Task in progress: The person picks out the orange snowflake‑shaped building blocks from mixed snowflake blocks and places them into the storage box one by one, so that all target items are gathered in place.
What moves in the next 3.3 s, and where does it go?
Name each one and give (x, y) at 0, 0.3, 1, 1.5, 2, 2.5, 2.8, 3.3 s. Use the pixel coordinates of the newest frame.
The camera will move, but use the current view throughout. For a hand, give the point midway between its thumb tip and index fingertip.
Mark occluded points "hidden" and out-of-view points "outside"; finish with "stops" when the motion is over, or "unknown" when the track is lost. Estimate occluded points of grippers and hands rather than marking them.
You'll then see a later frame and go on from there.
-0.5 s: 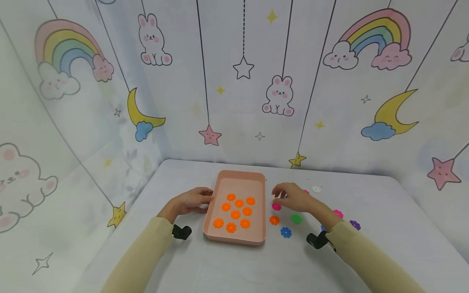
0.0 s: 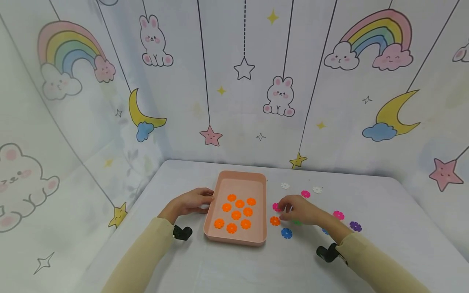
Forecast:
orange snowflake block: (276, 221) (276, 221) (275, 221) (276, 220) (275, 219) (259, 195) (248, 191) (245, 192)
right hand: (280, 215) (278, 220) (276, 222) (276, 222) (277, 216) (260, 194) (250, 189) (245, 191)

